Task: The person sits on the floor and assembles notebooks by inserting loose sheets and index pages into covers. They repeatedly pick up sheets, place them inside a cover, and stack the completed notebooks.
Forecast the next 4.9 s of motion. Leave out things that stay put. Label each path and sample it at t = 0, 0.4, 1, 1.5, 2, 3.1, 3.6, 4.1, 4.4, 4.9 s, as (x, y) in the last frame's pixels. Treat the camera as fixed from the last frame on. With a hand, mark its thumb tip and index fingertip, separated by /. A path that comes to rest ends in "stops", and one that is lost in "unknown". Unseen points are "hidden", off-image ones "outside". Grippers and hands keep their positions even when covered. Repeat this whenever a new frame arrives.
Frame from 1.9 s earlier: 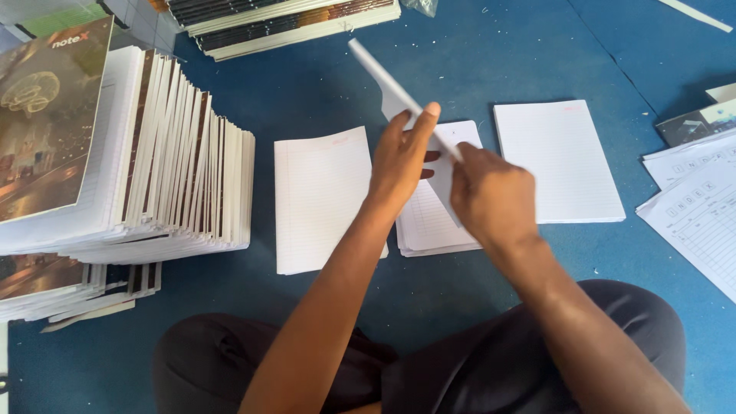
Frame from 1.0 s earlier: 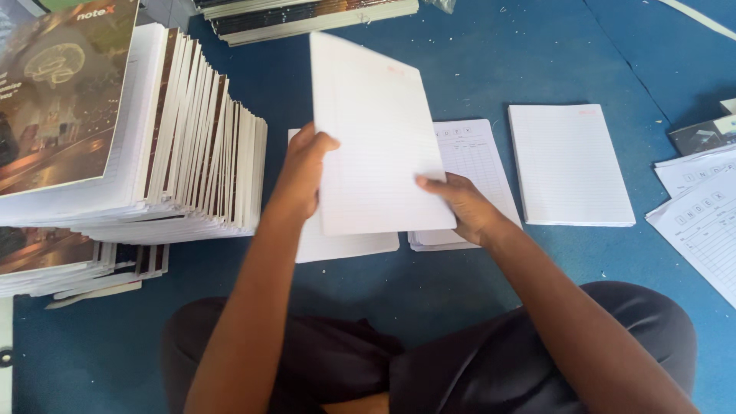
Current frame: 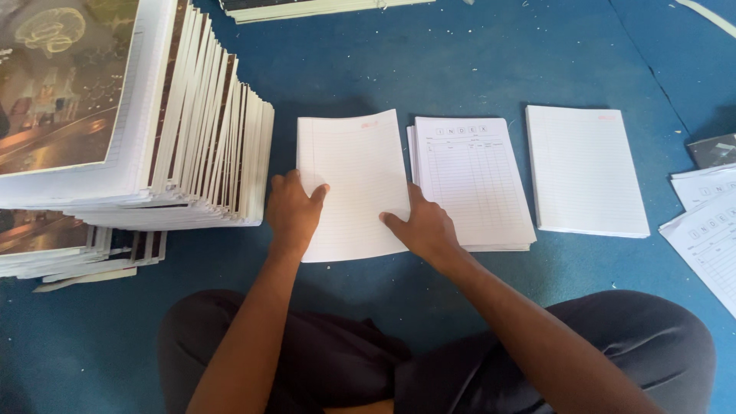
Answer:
folded bundle of lined sheets: (351, 184) (352, 180) (367, 173) stops
folded bundle of lined sheets: (587, 170) (587, 170) (587, 170) (587, 170) (587, 170) (607, 126) (538, 116) (463, 91) (424, 90) (411, 124)
left hand: (327, 189)/(298, 178) (323, 182)/(294, 167) (322, 181)/(292, 158) (362, 201)/(357, 177) (363, 204)/(357, 182) (361, 203)/(355, 184) (385, 187)/(381, 174) (513, 98)/(471, 105) (453, 120)/(447, 116) (397, 132)/(406, 114)
right hand: (384, 216)/(411, 186) (383, 207)/(409, 181) (436, 179)/(446, 166) (593, 148)/(600, 150) (607, 209)/(633, 213) (660, 130)/(654, 134) (588, 124)/(585, 127) (516, 145)/(518, 135) (452, 185)/(468, 154) (461, 154)/(451, 169)

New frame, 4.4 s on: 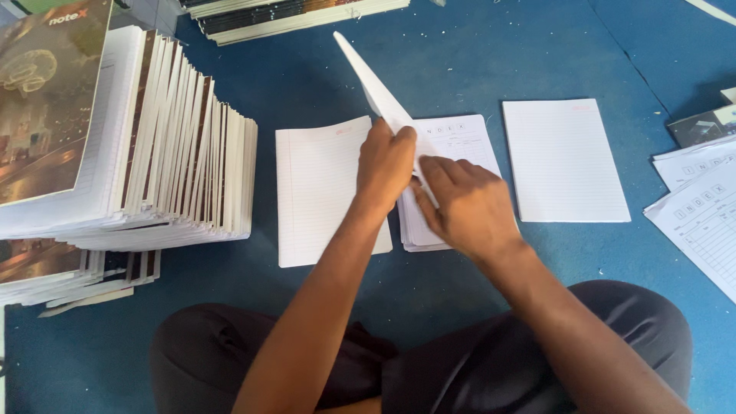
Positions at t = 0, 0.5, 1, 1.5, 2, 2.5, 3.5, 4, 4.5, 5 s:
folded bundle of lined sheets: (379, 101) (372, 134) (336, 158) (331, 189) (328, 190) stops
folded bundle of lined sheets: (563, 161) (563, 161) (563, 161) (563, 161) (563, 161) (563, 161) (563, 161) (563, 161) (561, 155) (553, 126)
left hand: (409, 127)/(406, 124) (355, 143)/(366, 125) (296, 178)/(305, 163) (298, 196)/(284, 188) (299, 202)/(274, 199) (302, 200)/(275, 183) (302, 201)/(289, 188) stops
right hand: (409, 190)/(423, 159) (424, 159)/(422, 173) (374, 196)/(391, 189) (360, 210)/(390, 185) (357, 217)/(386, 185) (357, 214)/(385, 182) (485, 154)/(500, 141) (592, 192)/(626, 198) (604, 184)/(619, 198) (599, 139)/(612, 138)

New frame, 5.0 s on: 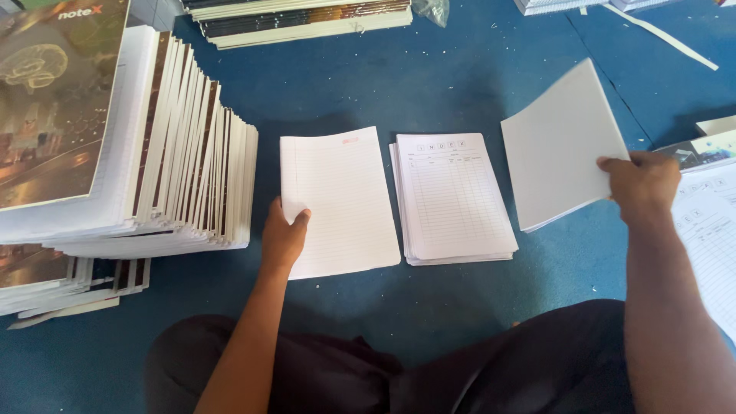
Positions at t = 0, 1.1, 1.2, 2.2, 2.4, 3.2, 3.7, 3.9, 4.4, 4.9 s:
folded bundle of lined sheets: (561, 147) (416, 129) (417, 135) (323, 206) (322, 205) (318, 208) (316, 210) (316, 210) (310, 214) (308, 217)
left hand: (307, 211)/(289, 198) (441, 153)/(429, 147) (415, 154)/(417, 144) (292, 214)/(276, 206) (291, 219)/(273, 210) (295, 218)/(278, 213) (297, 219)/(278, 209) (298, 218)/(278, 206) (281, 203)/(290, 203) (284, 223)/(274, 206)
right hand: (602, 162)/(614, 161) (444, 207)/(451, 187) (417, 225)/(431, 194) (371, 248)/(392, 213) (368, 250)/(390, 215) (356, 259)/(346, 244) (281, 279)/(313, 249) (283, 274)/(314, 257) (294, 262)/(318, 256) (299, 254)/(322, 254)

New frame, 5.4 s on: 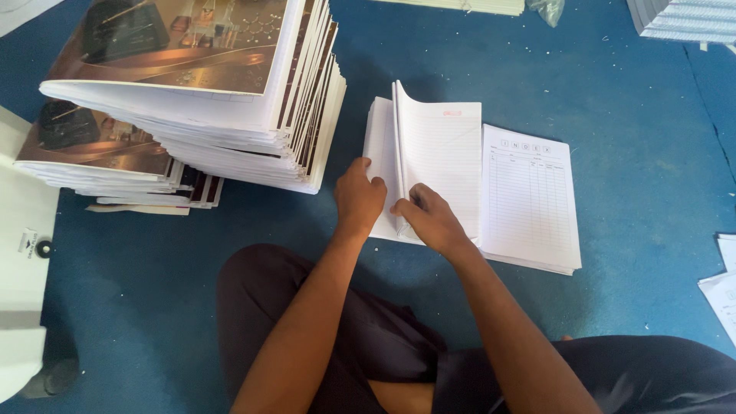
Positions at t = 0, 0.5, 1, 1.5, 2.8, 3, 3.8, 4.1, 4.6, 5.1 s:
left hand: (375, 177)/(367, 159) (373, 168)/(373, 160) (374, 170)/(379, 160) (374, 182)/(385, 157) (370, 181)/(387, 154) (370, 180)/(384, 155) (363, 164)/(365, 151) (362, 164)/(365, 151) (358, 180)/(362, 174) (362, 180)/(364, 172)
right hand: (396, 208)/(413, 216) (399, 207)/(414, 214) (400, 207)/(412, 214) (388, 206)/(407, 210) (386, 219)/(409, 202) (386, 218)/(408, 201) (372, 216)/(419, 191) (366, 226)/(402, 199) (382, 218)/(414, 202) (389, 215)/(420, 201)

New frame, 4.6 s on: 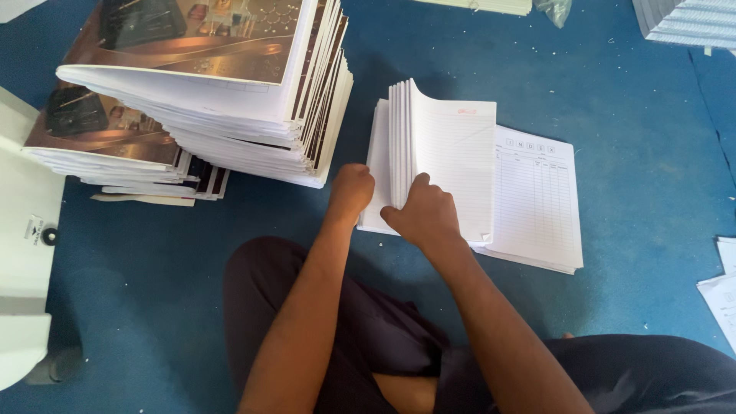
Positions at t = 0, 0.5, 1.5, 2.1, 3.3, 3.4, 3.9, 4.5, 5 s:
left hand: (364, 175)/(367, 169) (368, 175)/(369, 168) (382, 172)/(383, 168) (367, 180)/(372, 175) (369, 173)/(378, 172) (370, 177)/(380, 171) (370, 169)/(380, 171) (365, 183)/(368, 185) (368, 181)/(369, 182)
right hand: (388, 213)/(420, 198) (395, 210)/(426, 197) (370, 220)/(417, 197) (390, 215)/(422, 196) (373, 219)/(419, 193) (370, 223)/(424, 183) (385, 215)/(425, 173) (391, 213)/(434, 170) (392, 214)/(433, 174)

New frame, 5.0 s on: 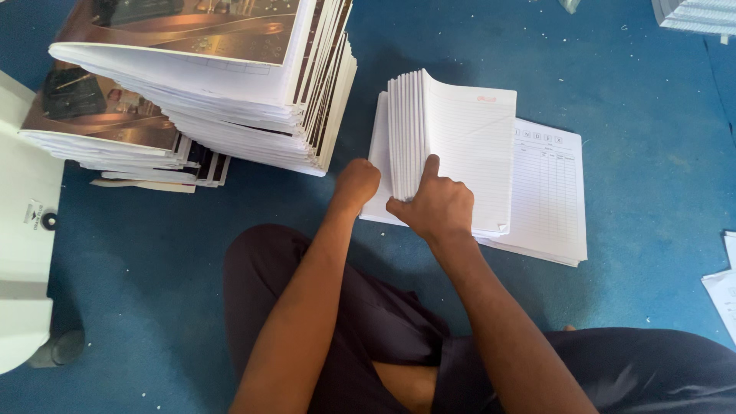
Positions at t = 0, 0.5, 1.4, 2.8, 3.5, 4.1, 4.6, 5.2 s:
folded bundle of lined sheets: (469, 156) (471, 159) (470, 157) (444, 150) (442, 149) (438, 160) (458, 138) (469, 160)
thick stack of folded lined sheets: (440, 156) (441, 158) (444, 156) (435, 153) (436, 152) (431, 161) (466, 102) (477, 116)
left hand: (371, 171)/(372, 172) (374, 168)/(383, 168) (376, 162)/(383, 163) (403, 149)/(396, 160) (400, 138)/(386, 155) (401, 151)/(391, 148) (398, 152)/(393, 96) (429, 159)/(393, 87)
right hand: (396, 203)/(438, 163) (396, 202)/(440, 163) (399, 204)/(440, 161) (482, 158)/(485, 170) (480, 155)/(470, 166) (467, 179)/(467, 176) (473, 165)/(480, 144) (490, 174)/(489, 142)

